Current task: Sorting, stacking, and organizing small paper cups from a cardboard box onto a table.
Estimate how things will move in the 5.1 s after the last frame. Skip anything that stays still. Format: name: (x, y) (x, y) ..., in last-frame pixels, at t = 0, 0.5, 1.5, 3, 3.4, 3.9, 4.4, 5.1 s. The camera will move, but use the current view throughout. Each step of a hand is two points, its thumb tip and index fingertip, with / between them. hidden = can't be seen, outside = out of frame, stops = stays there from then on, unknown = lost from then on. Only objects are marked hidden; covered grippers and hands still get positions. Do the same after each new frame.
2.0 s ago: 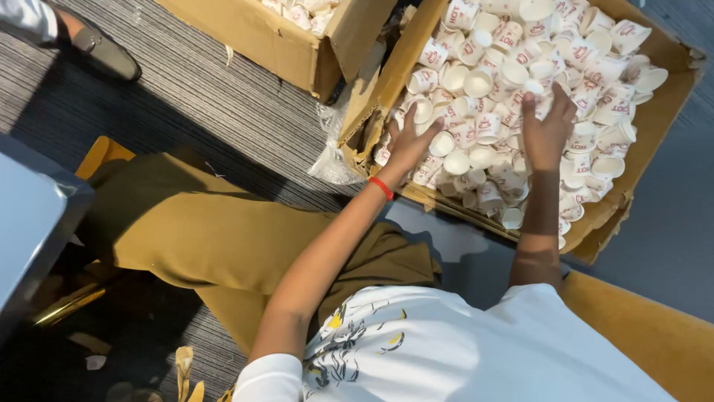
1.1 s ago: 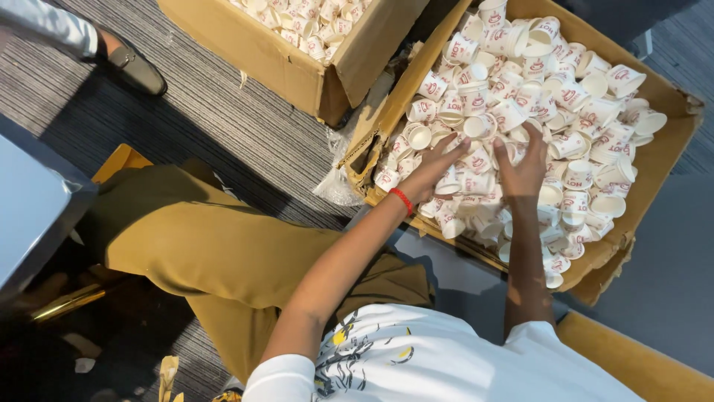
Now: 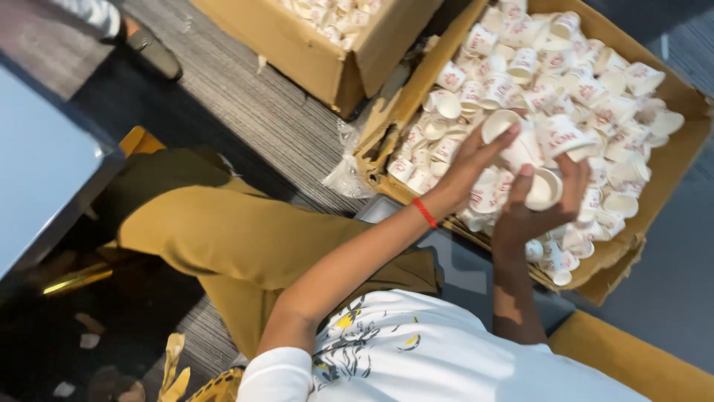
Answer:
first handful of paper cups: (535, 154) (315, 100) outside hidden hidden hidden hidden hidden
stack of paper cups: hidden hidden hidden outside outside outside (1, 266) outside
left hand: (513, 133)/(523, 119) (257, 101)/(265, 41) outside (48, 266)/(1, 282) (6, 291)/outside (12, 242)/outside (69, 250)/outside outside
right hand: (527, 164)/(554, 157) (337, 155)/(389, 80) outside outside outside outside outside outside

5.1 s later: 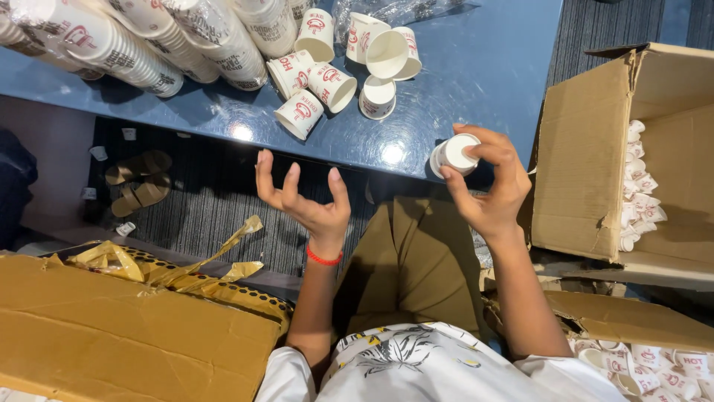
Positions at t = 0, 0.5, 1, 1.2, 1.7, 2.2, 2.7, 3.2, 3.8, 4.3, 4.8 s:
stack of paper cups: (448, 160) (430, 149) (417, 147) (422, 143) (416, 144) (416, 144) (397, 141) (406, 139) (406, 139) (412, 137) (422, 131)
white paper cup with red print: (460, 153) (435, 144) hidden hidden hidden hidden hidden hidden hidden hidden hidden
white paper cup with red print: (299, 114) (313, 115) (418, 131) (432, 136) hidden hidden hidden hidden hidden hidden hidden
white paper cup with red print: (377, 97) (377, 97) (377, 97) (377, 97) (385, 100) (373, 100) (406, 132) hidden hidden hidden hidden
white paper cup with red print: (386, 54) (386, 54) (386, 54) (386, 54) (429, 34) (450, 102) hidden hidden hidden hidden hidden
white paper cup with red print: (407, 54) (407, 54) (407, 54) (407, 54) (407, 54) (407, 54) (407, 54) (436, 66) (447, 106) hidden hidden
white paper cup with red print: (331, 87) (331, 87) (331, 87) (331, 87) (331, 87) (331, 87) (331, 87) (356, 70) (356, 95) (415, 140) hidden
white paper cup with red print: (361, 37) (361, 37) (361, 37) (361, 37) (361, 37) (361, 37) (361, 37) (361, 37) (361, 37) (361, 37) (468, 88)
left hand: (333, 169)/(292, 168) (326, 133)/(298, 104) (434, 144)/(399, 102) (438, 154)/(421, 113) (374, 124)/(380, 88) (386, 108)/(362, 89) (418, 142)/(371, 111) (338, 90)/(341, 50) (365, 110)/(342, 76) (426, 150)/(397, 80) (436, 161)/(394, 90)
right hand: (444, 161)/(473, 150) (426, 162)/(448, 147) (472, 127)/(466, 93) (460, 85)/(464, 47) (411, 69)/(430, 37) (459, 124)/(492, 70) (408, 143)/(455, 73) (414, 89)/(414, 82) (419, 122)/(451, 105) (419, 150)/(469, 99) (450, 108)/(459, 64)

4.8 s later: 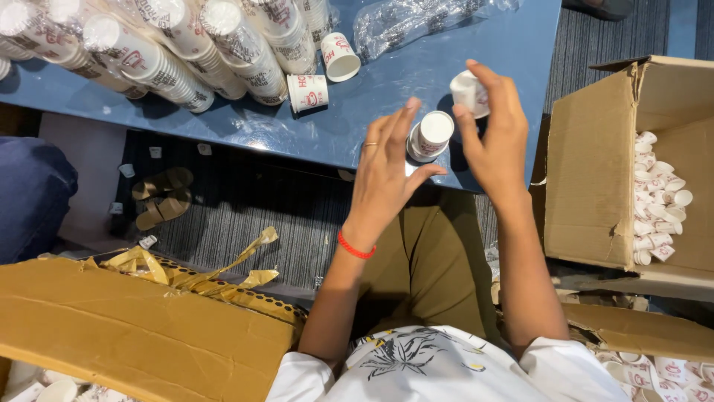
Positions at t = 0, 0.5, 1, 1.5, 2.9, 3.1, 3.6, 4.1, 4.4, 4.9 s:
stack of paper cups: (430, 136) (419, 134) (419, 138) (418, 138) (411, 121) stops
white paper cup with red print: (470, 93) (427, 123) hidden hidden hidden hidden hidden hidden hidden hidden
white paper cup with red print: (307, 92) (306, 94) (428, 124) hidden hidden hidden hidden hidden hidden hidden
left hand: (444, 165)/(402, 98) (334, 114)/(310, 71) (441, 138)/(414, 99) (369, 87)/(344, 63) (555, 270)/(559, 254) (591, 352)/(606, 328) (592, 387)/(577, 345) (586, 375)/(559, 348) (573, 364)/(558, 353) (570, 366)/(579, 366)
right hand: (455, 115)/(462, 74) (410, 146)/(433, 122) (410, 152)/(471, 86) (396, 164)/(461, 92) (649, 320)/(682, 311) outside outside (594, 393)/(613, 400) (577, 375)/(604, 385) (582, 382)/(619, 384)

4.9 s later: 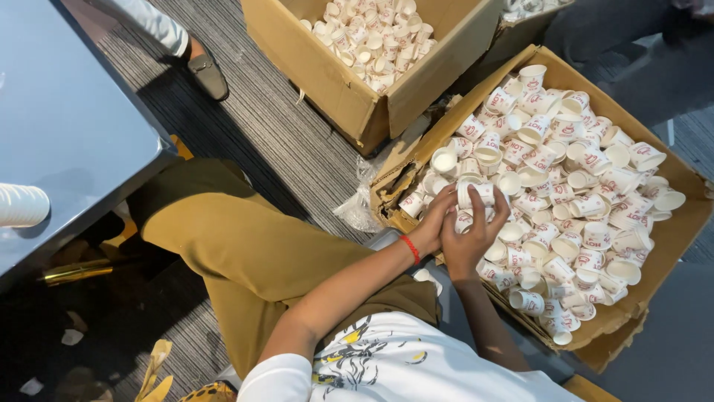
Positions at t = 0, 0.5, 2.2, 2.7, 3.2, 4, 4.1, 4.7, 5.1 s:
second handful of paper cups: (473, 201) (496, 203) outside outside outside outside outside outside outside
left hand: (456, 194)/(464, 184) (478, 194)/(490, 174) outside outside outside outside outside outside outside
right hand: (453, 210)/(468, 188) (470, 211)/(486, 192) outside outside unknown

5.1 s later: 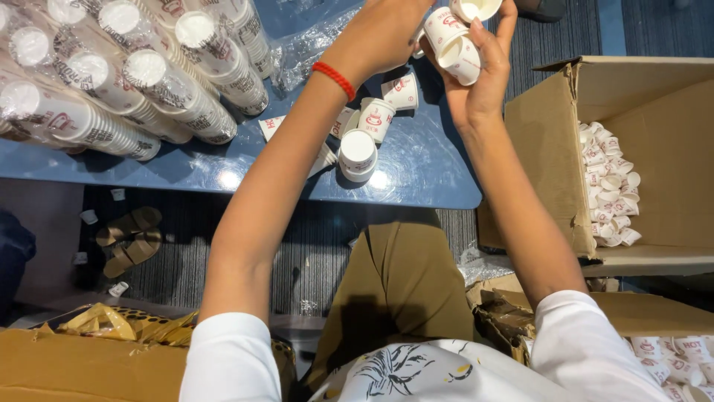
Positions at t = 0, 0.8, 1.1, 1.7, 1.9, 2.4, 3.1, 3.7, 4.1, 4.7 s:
stack of paper cups: (357, 155) (357, 155) (357, 155) (412, 166) (417, 163) (413, 160) (404, 155) hidden hidden hidden
second handful of paper cups: (457, 39) (473, 68) (452, 111) (450, 140) (450, 146) (487, 150) (450, 226) (453, 192) (455, 171) (445, 172)
white paper cup with red print: (417, 40) (317, 57) (336, 125) hidden hidden hidden hidden hidden hidden hidden
white paper cup with red print: hidden hidden hidden hidden hidden (477, 135) (435, 219) (446, 145) (413, 151) (407, 116)
left hand: (424, 43)/(438, 4) (361, 87)/(312, 25) (362, 140)/(326, 87) (429, 171)/(402, 116) (429, 179)/(404, 121) (431, 179)/(403, 136) (449, 230)/(427, 188) (457, 152)/(449, 127) (449, 146)/(409, 128) (444, 118)/(399, 86)
right hand: (480, 26)/outside (503, 58)/(496, 37) (470, 108)/(474, 73) (448, 159)/(462, 116) (449, 186)/(424, 159) (518, 136)/(494, 120) (464, 232)/(449, 215) (446, 193)/(443, 164) (438, 183)/(446, 151) (435, 185)/(437, 152)

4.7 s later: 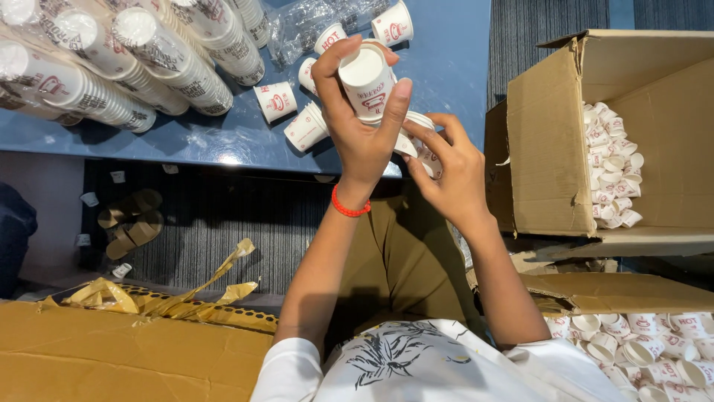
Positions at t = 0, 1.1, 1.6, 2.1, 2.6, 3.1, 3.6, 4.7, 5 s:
stack of paper cups: hidden (384, 119) (369, 124) (372, 122) (369, 123) (364, 121) stops
second handful of paper cups: (417, 143) (463, 123) (416, 114) (437, 60) (408, 73) hidden hidden hidden hidden
white paper cup with red print: (368, 83) (388, 114) hidden hidden hidden hidden hidden hidden hidden
clear plastic sleeve: (326, 20) (326, 20) (326, 20) (326, 20) (326, 20) (326, 20) hidden (405, 269) (488, 213)
left hand: (406, 84)/(356, 51) (419, 127)/(387, 97) (409, 137)/(365, 94) (404, 148)/(351, 99) (398, 140)/(362, 97) (377, 176)/(332, 149) (307, 165)/(280, 152) (374, 181)/(370, 180) (359, 178)/(352, 172)
right hand: (408, 158)/(407, 123) (481, 113)/(457, 82) (382, 105)/(383, 92) (428, 71)/(424, 44) (402, 89)/(433, 39) (408, 1)/outside outside (404, 180)/(406, 183) (418, 162)/(426, 137)

